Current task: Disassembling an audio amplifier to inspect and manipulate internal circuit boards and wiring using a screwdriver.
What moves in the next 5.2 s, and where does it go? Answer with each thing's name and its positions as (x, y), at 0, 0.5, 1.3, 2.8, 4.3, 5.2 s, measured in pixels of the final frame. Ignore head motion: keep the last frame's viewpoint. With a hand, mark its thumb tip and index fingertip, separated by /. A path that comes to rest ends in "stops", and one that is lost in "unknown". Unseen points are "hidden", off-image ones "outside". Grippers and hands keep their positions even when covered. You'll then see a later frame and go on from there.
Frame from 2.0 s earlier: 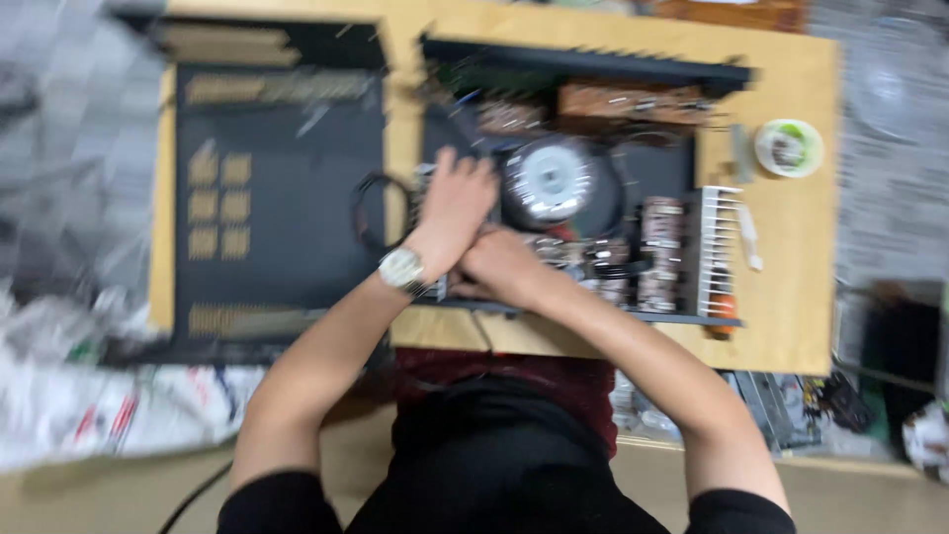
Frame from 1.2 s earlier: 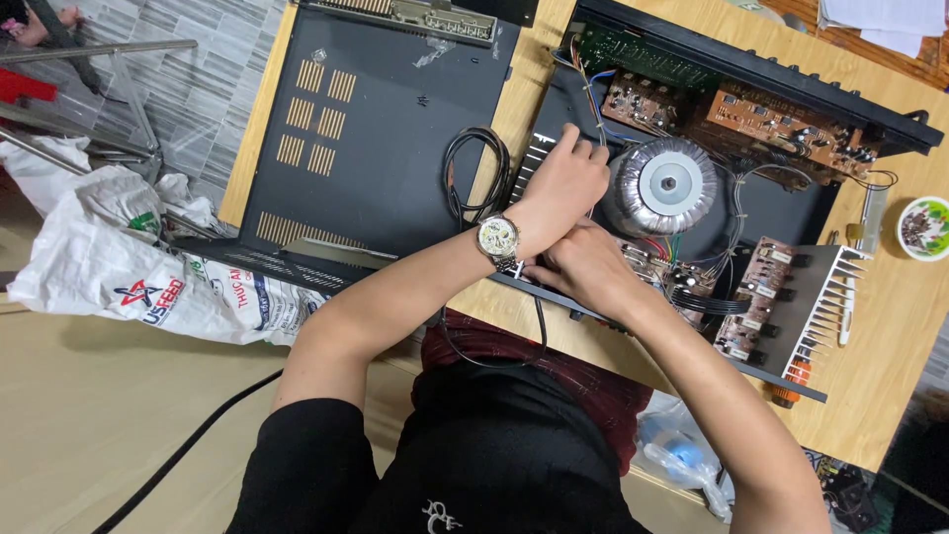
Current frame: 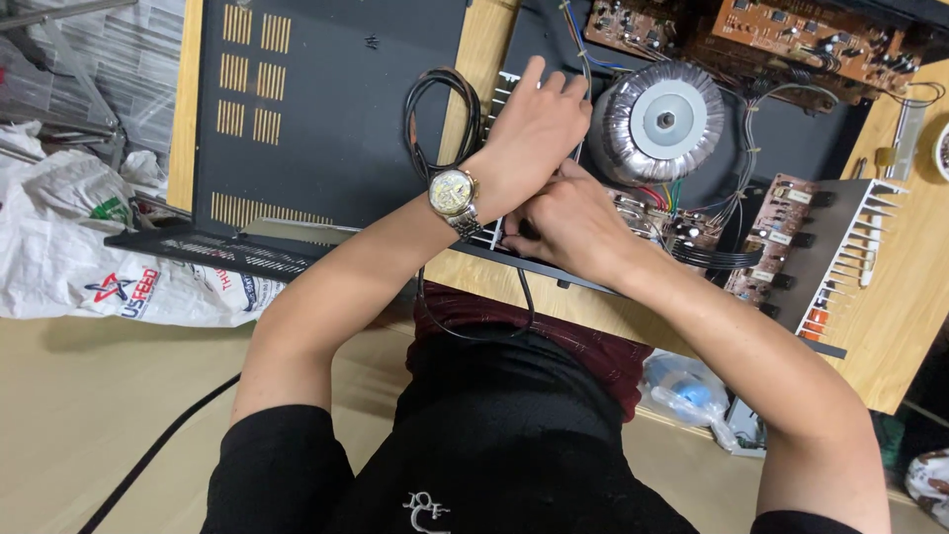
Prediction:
left hand: (564, 118)/(576, 109) (556, 118)/(572, 106) (568, 119)/(571, 116) (558, 120)/(558, 121) (541, 115)/(561, 115) (562, 111)/(569, 103)

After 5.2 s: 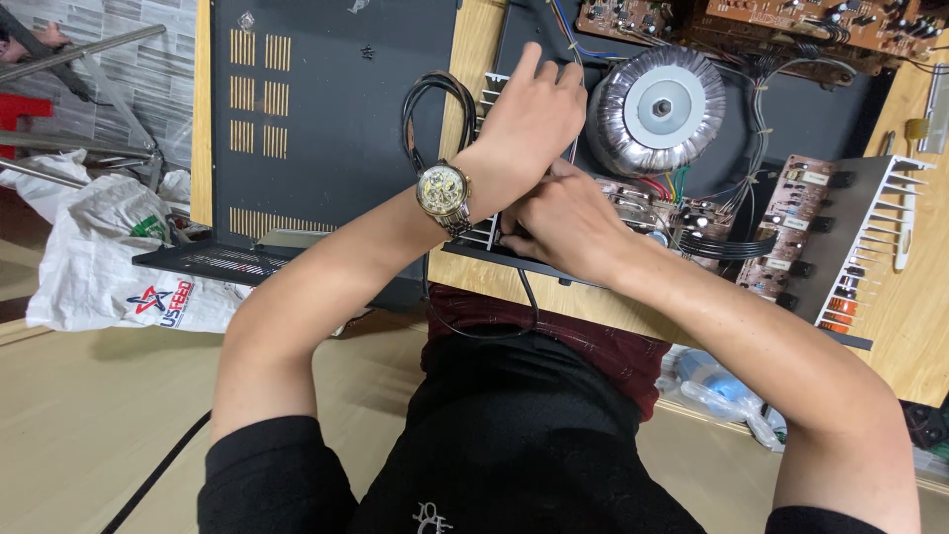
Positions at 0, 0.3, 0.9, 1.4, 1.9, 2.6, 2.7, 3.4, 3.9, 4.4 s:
left hand: (558, 104)/(566, 95) (570, 102)/(571, 94) (563, 103)/(572, 97) (565, 100)/(571, 101) (572, 107)/(580, 102) (563, 102)/(570, 101) (562, 100)/(570, 100) (567, 102)/(574, 97) (547, 103)/(567, 101) (537, 111)/(566, 103)
right hand: (511, 237)/(522, 231) (516, 230)/(524, 230) (552, 236)/(538, 222) (523, 246)/(534, 231) (504, 246)/(518, 228) (517, 238)/(526, 235) (516, 242)/(525, 234) (513, 238)/(521, 229) stops

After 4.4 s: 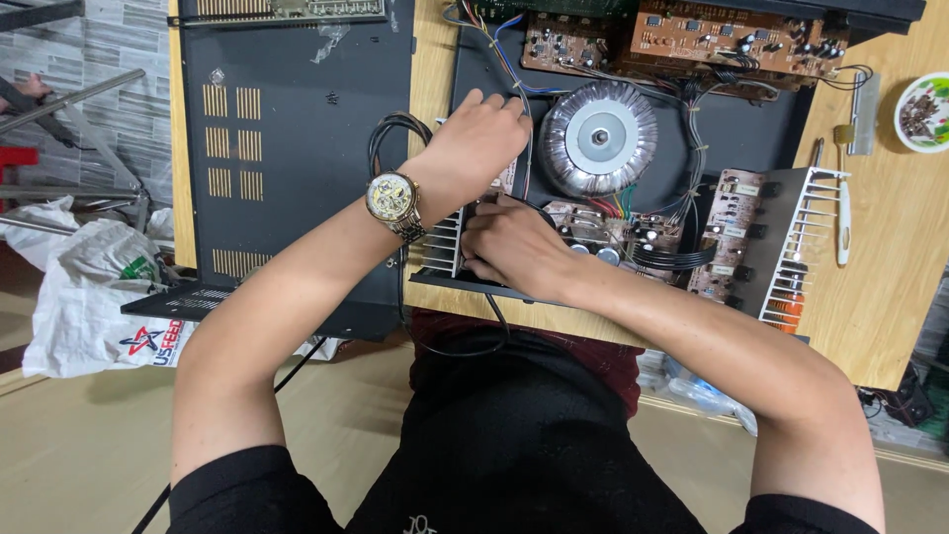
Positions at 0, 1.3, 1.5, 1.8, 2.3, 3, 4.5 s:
left hand: (488, 143)/(514, 134) (461, 135)/(483, 143) (463, 136)/(483, 140) (471, 136)/(494, 130) (486, 138)/(481, 108) (311, 99)/(312, 92) (448, 119)/(447, 110)
right hand: (470, 262)/(483, 260) (846, 318)/(837, 312) (833, 315)/(828, 313) (640, 253)/(644, 234) (497, 157)/(504, 139) (485, 167)/(486, 142) (485, 132)/(495, 132)

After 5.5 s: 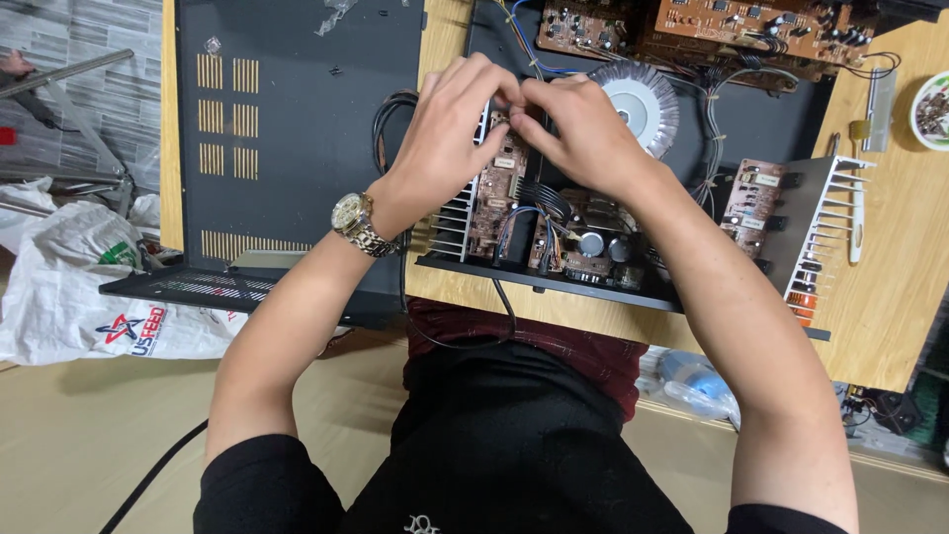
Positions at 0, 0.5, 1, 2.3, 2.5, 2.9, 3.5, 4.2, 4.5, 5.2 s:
left hand: (501, 127)/(511, 106) (482, 144)/(493, 114) (483, 142)/(493, 105) (484, 142)/(490, 111) stops

